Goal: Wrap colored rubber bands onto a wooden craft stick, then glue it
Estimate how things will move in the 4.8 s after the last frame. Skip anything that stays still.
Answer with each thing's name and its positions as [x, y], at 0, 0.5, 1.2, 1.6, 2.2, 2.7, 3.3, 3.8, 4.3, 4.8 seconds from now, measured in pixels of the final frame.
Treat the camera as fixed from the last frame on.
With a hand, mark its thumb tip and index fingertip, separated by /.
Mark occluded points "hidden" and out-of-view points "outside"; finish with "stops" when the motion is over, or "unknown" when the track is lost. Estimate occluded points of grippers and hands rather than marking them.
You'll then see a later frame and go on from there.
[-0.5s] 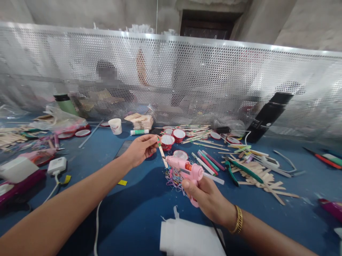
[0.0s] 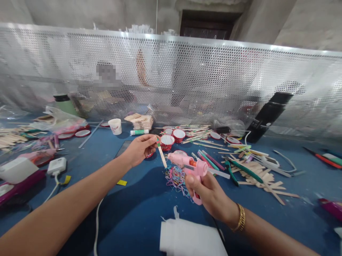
pink hot glue gun: [190, 166] [190, 166] [190, 166] [189, 167] [192, 164] [193, 165] [191, 165] [191, 164] [207, 155] [239, 198]
right hand: [185, 175]/[193, 193] [185, 176]/[194, 195] [184, 176]/[196, 195] [184, 177]/[195, 196] [187, 171]/[183, 183] [189, 173]/[190, 190] [186, 174]/[192, 193] [188, 171]/[185, 185] [206, 167]/[196, 170] [263, 211]/[245, 196]

